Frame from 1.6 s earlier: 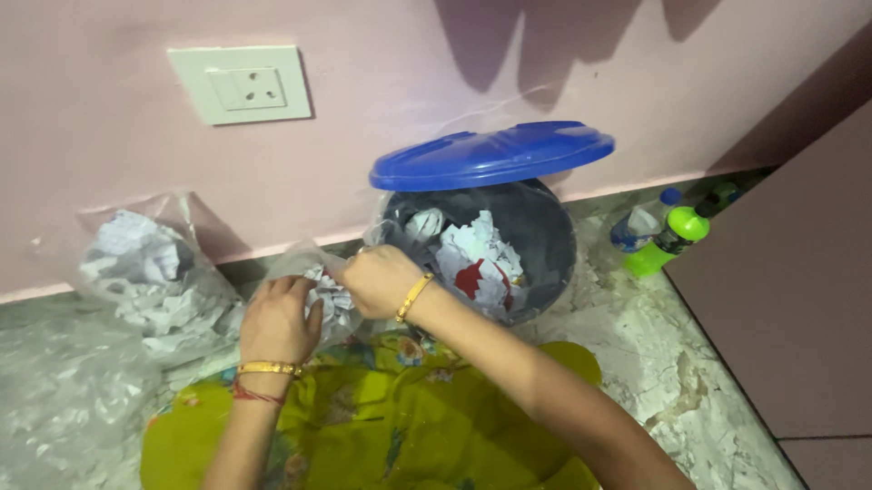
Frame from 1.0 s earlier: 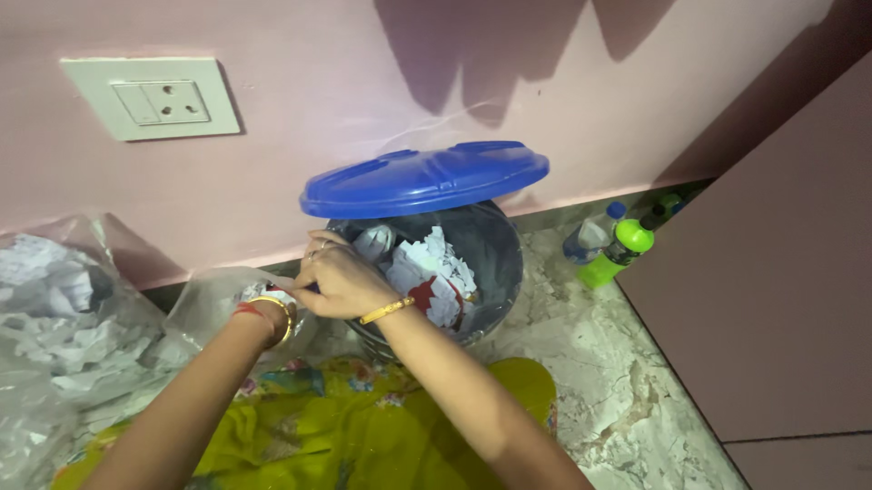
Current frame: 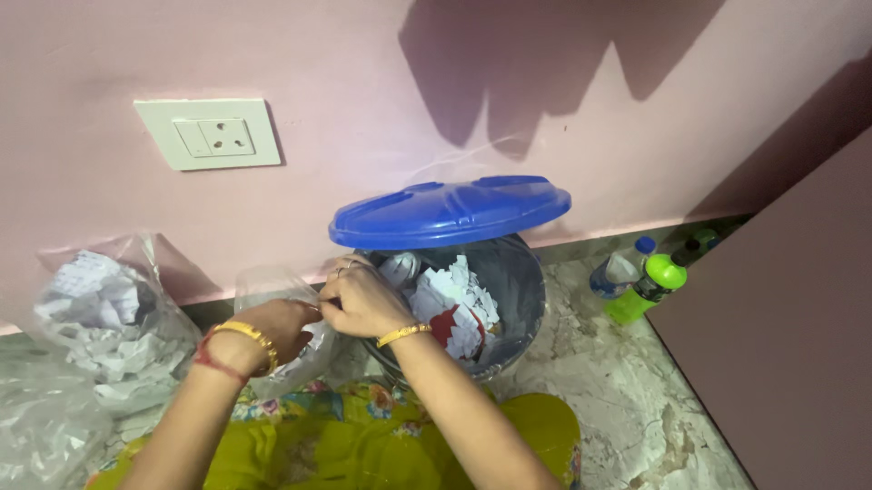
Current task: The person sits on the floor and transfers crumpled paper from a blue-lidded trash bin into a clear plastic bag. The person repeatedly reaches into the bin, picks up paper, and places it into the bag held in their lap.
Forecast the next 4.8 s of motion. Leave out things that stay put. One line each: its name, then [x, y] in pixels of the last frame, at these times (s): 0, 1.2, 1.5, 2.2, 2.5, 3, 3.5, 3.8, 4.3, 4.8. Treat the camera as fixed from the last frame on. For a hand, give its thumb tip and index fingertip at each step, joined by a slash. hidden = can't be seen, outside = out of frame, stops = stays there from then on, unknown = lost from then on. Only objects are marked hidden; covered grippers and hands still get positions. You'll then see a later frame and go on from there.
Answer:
small clear plastic bag: [283, 324] [296, 328] [298, 325] [302, 327] [306, 326] [304, 324] [309, 328] [339, 355] [294, 339] [300, 335]
blue bin lid: [450, 211] [450, 211] [450, 211] [450, 211] [450, 211] [450, 211] [443, 147] [449, 152] stops
handful of white and pale green paper: [452, 286] [487, 304] [486, 305] [486, 301] [485, 305] [484, 306] [491, 284] [442, 256] [265, 325] [288, 291]
left hand: [305, 339]/[319, 320] [466, 300]/[464, 294] [467, 306]/[465, 302] [460, 313]/[458, 310] [456, 316]/[454, 314] [463, 292]/[466, 290] [468, 278]/[494, 269] [418, 267]/[444, 248] [254, 339]/[248, 318] [294, 311]/[290, 302]
right hand: [326, 306]/[327, 308] [335, 306]/[335, 304] [336, 305]/[335, 303] [344, 307]/[344, 305] [345, 303]/[348, 305] [347, 306]/[350, 306] [351, 305]/[352, 298] [358, 289]/[360, 259] [338, 304]/[341, 302] [331, 305]/[334, 302]

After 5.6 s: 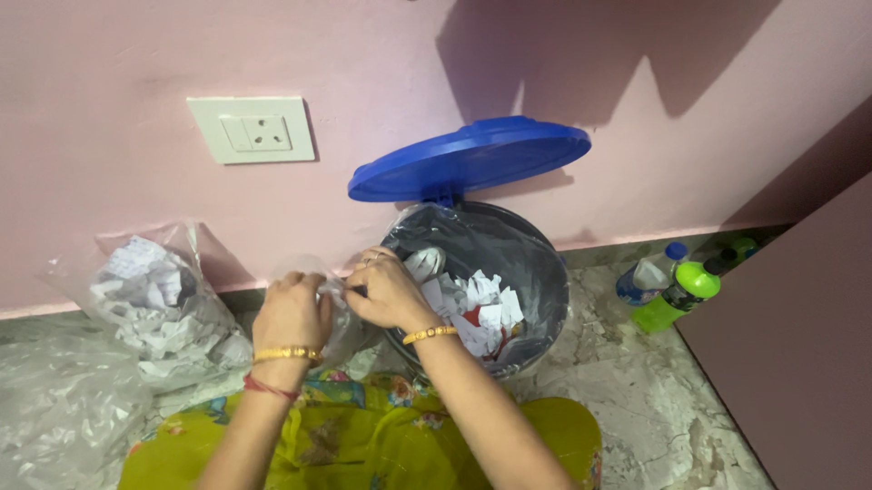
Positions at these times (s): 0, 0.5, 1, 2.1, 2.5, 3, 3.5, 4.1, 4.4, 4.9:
small clear plastic bag: [324, 316] [298, 314] [337, 330] [346, 346] [351, 347] [349, 330] [340, 306] [322, 315] [327, 312] [315, 308]
blue bin lid: [469, 159] [467, 164] [459, 150] [464, 136] [466, 138] [480, 143] stops
handful of white and pale green paper: [328, 290] [348, 316] [348, 316] [348, 316] [348, 316] [348, 316] [348, 316] [320, 301] stops
left hand: [327, 296]/[322, 276] [380, 221]/[366, 198] [374, 189]/[397, 199] [380, 195]/[394, 203] [401, 200]/[410, 201] [419, 214]/[424, 219] [324, 297]/[318, 290] [338, 324]/[340, 323] [342, 311]/[344, 307] [327, 339]/[341, 330]
right hand: [348, 293]/[350, 291] [347, 296]/[352, 268] [357, 292]/[362, 286] [367, 310]/[367, 305] [365, 304]/[371, 304] [361, 274]/[364, 273] [352, 277]/[354, 278] stops

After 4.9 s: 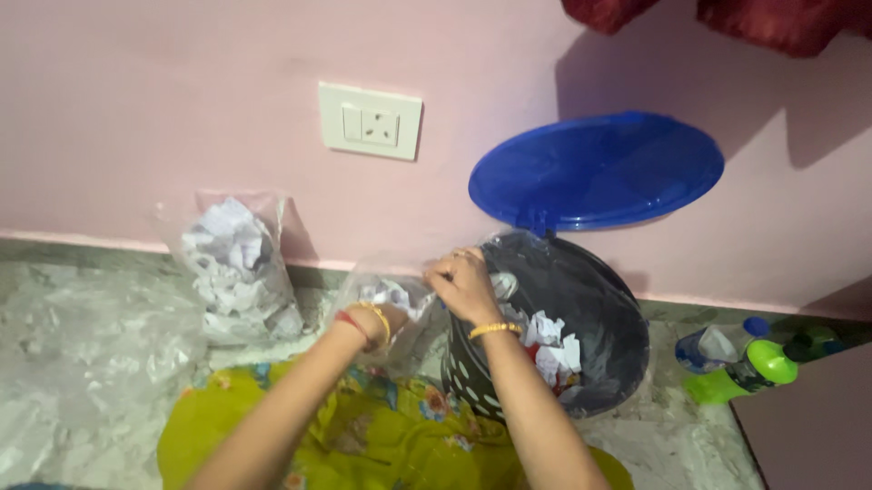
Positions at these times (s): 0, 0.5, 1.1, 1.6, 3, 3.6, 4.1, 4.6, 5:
small clear plastic bag: [386, 302] [393, 287] [395, 295] [390, 300] [398, 315] [381, 305] [383, 304] [386, 312] [376, 314]
handful of white and pale green paper: [386, 294] [393, 292] [402, 290] [405, 301] hidden [400, 287] [398, 293] stops
left hand: [387, 335]/[400, 328] [410, 298]/[406, 294] [384, 317]/[389, 312] [391, 317]/[410, 312] [389, 310]/[392, 305] [383, 307]/[377, 308] [370, 325]/[371, 320] [355, 326]/[363, 320] [349, 322]/[351, 318]
right hand: [428, 275]/[427, 278] [425, 284]/[420, 258] [437, 279]/[425, 260] [435, 280]/[421, 263] [427, 276]/[414, 263] [430, 282]/[409, 249] [433, 281]/[412, 256] stops

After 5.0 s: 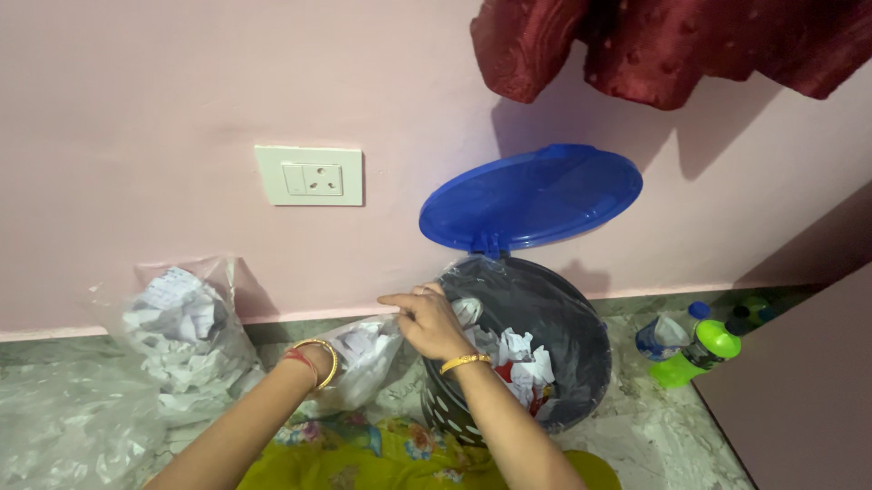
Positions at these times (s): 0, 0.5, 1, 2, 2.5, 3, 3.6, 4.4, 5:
round red piece with white paper scraps: [512, 378] [512, 378] [512, 378] [512, 378] [512, 378] hidden hidden [530, 365] [446, 281]
left hand: [320, 372]/[321, 368] [353, 376]/[346, 359] [369, 364]/[372, 341] [423, 328]/[413, 322] [542, 378]/[548, 353] [545, 408]/[547, 388] [545, 410]/[545, 392] [557, 352]/[555, 336] [452, 251]/[443, 242]
right hand: [401, 318]/[381, 301] [400, 321]/[382, 307] [401, 319]/[385, 309] [394, 328]/[389, 320] [402, 322]/[391, 313] [407, 321]/[393, 313] [406, 322]/[394, 314] [406, 320]/[394, 314] [387, 322]/[388, 304]

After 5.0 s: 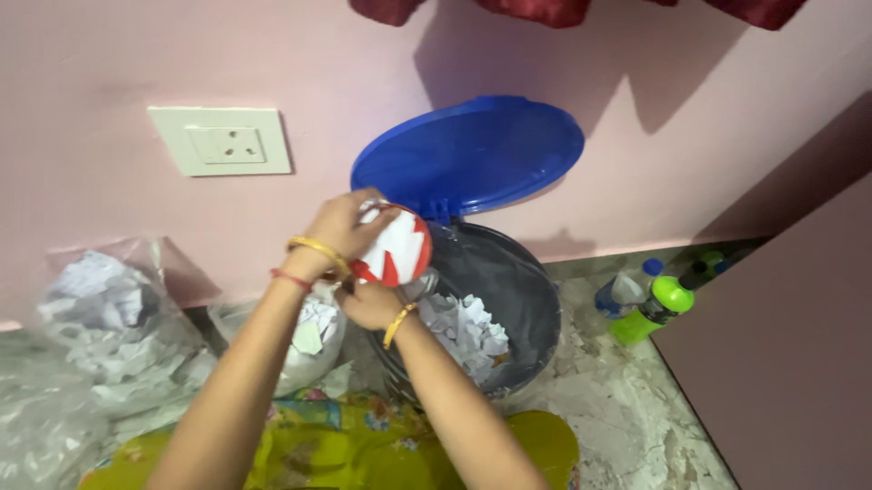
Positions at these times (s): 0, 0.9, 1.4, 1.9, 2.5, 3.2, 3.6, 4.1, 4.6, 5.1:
small clear plastic bag: [293, 347] [298, 321] [290, 325] [297, 325] [289, 322] [297, 322] [293, 324] [294, 325] [296, 330] [294, 337]
round red piece with white paper scraps: [391, 246] [322, 299] [316, 328] [307, 324] [300, 310] [311, 322] [315, 322] [317, 317] [314, 344] [314, 344]
left hand: [394, 214]/[387, 206] [329, 319]/[310, 278] [324, 346]/[334, 303] [318, 341]/[324, 293] [324, 338]/[323, 331] [301, 334]/[298, 322] [290, 339]/[309, 326] [320, 347]/[329, 340] [278, 351]/[259, 337] [266, 350]/[267, 351]

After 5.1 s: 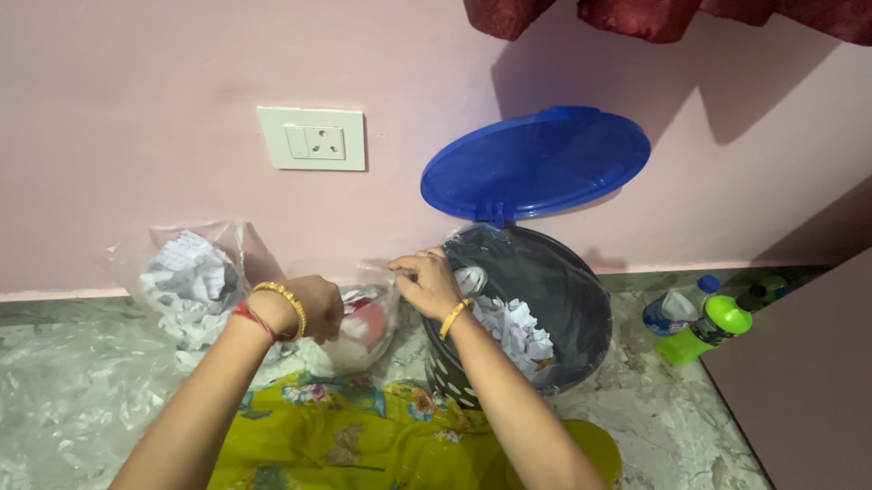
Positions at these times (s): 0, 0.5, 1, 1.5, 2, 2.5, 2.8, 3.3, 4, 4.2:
small clear plastic bag: [352, 324] [349, 335] [346, 339] [350, 341] [351, 331] [382, 348] [383, 347] [385, 349] [383, 341] [375, 345]
handful of crumpled white paper: hidden hidden [492, 321] [492, 321] [492, 321] [492, 321] [504, 326] [500, 329] [522, 286] [504, 245]
left hand: [327, 333]/[326, 334] [357, 334]/[355, 327] [359, 324]/[365, 325] [414, 289]/[408, 282] [485, 297]/[491, 288] [487, 322]/[523, 322] [468, 352]/[513, 344] [470, 335]/[499, 337] [507, 297]/[521, 287] [497, 265]/[498, 244]
right hand: [400, 278]/[392, 269] [383, 293]/[381, 257] [400, 322]/[372, 293] [406, 324]/[405, 317] [414, 331]/[411, 324] [418, 325]/[413, 318] [412, 330]/[414, 332] [416, 333]/[414, 327] [418, 332]/[426, 337] [414, 327]/[420, 333]

